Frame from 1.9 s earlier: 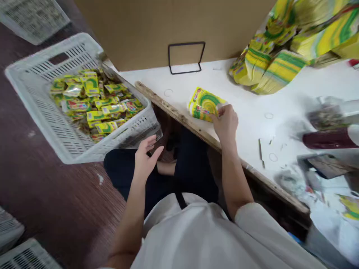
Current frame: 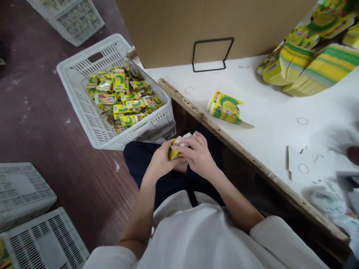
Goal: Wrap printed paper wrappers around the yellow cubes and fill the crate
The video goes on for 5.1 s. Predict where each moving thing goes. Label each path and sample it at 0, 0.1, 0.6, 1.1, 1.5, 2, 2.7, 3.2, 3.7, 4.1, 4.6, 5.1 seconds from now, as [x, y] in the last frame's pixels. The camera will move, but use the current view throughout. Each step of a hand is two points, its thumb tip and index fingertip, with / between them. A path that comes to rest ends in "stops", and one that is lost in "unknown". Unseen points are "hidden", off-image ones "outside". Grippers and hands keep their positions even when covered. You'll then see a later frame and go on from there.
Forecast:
yellow-green printed paper wrapper: [176, 148] [177, 148] [183, 151] [174, 152] [182, 145] [181, 147] [181, 147] [182, 149] [181, 147] [181, 148] [183, 146] [183, 145]
left hand: [185, 159]/[176, 140] [187, 155]/[175, 141] [188, 158]/[183, 145] [185, 153]/[173, 140] [184, 153]/[178, 139] [188, 156]/[181, 140] [186, 156]/[181, 141] [188, 158]/[183, 142] [187, 155]/[181, 140] [187, 156]/[182, 141] [185, 154]/[182, 139] [187, 153]/[181, 138]
right hand: [178, 153]/[171, 148] [181, 147]/[186, 125] [183, 144]/[176, 132] [177, 157]/[165, 146] [190, 146]/[179, 135] [187, 152]/[180, 147] [186, 152]/[180, 148] [187, 154]/[184, 151] [189, 151]/[180, 149] [187, 154]/[180, 150] [186, 153]/[178, 148] [187, 149]/[186, 126]

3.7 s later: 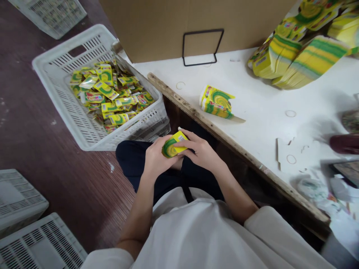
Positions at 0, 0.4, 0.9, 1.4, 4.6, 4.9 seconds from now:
yellow-green printed paper wrapper: [218, 99] [218, 99] [218, 99] [218, 99] [227, 91] [154, 145]
left hand: [181, 153]/[174, 138] [180, 154]/[175, 139] [179, 152]/[174, 137] [180, 150]/[174, 135] [152, 152]/[170, 141] [136, 143]/[156, 131]
right hand: [182, 148]/[172, 147] [180, 151]/[173, 148] [179, 151]/[171, 146] [180, 147]/[178, 123] [225, 108]/[231, 105] [168, 155]/[172, 154]

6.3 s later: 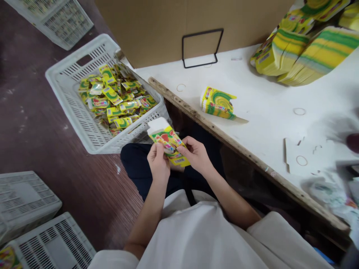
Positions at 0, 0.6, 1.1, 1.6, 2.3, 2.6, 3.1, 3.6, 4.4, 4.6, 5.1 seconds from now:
yellow-green printed paper wrapper: [169, 143] [175, 152] [180, 154] [176, 150] [175, 148] [102, 112] [106, 114] stops
yellow-green printed paper wrapper: [219, 100] [219, 100] [219, 100] [219, 100] [219, 100] [219, 100] [220, 101] [190, 117] [174, 142] [173, 152] [181, 151]
left hand: [159, 141]/[165, 143] [183, 165]/[173, 143] [186, 161]/[177, 146] [178, 159]/[170, 143] [176, 155]/[170, 140] [145, 128]/[109, 114] [172, 147]/[164, 136] [171, 150]/[169, 130] [150, 143]/[154, 135] [178, 162]/[168, 137] [187, 158]/[178, 137]
right hand: [174, 148]/[179, 151] [178, 151]/[173, 141] [177, 150]/[168, 138] [184, 150]/[171, 140] [176, 156]/[176, 135] [219, 109]/[223, 103] [221, 110]/[231, 105] [198, 130]/[204, 126] [183, 146]/[180, 146] [179, 153]/[172, 156] [180, 150]/[173, 142]

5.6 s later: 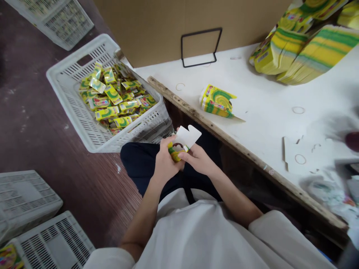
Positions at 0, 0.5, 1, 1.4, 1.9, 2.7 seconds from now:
yellow-green printed paper wrapper: [179, 148] [179, 145] [175, 148] [112, 109] [105, 106] [105, 106]
yellow-green printed paper wrapper: [219, 99] [219, 99] [219, 99] [219, 99] [221, 98] [150, 160]
left hand: [183, 157]/[176, 138] [181, 154]/[172, 138] [180, 157]/[176, 142] [133, 127]/[107, 119] [181, 152]/[176, 146] [135, 165]/[156, 144]
right hand: [177, 155]/[170, 143] [183, 145]/[177, 131] [182, 154]/[176, 147] [211, 118]/[210, 111] [227, 109]/[231, 105] [168, 165]/[167, 160]

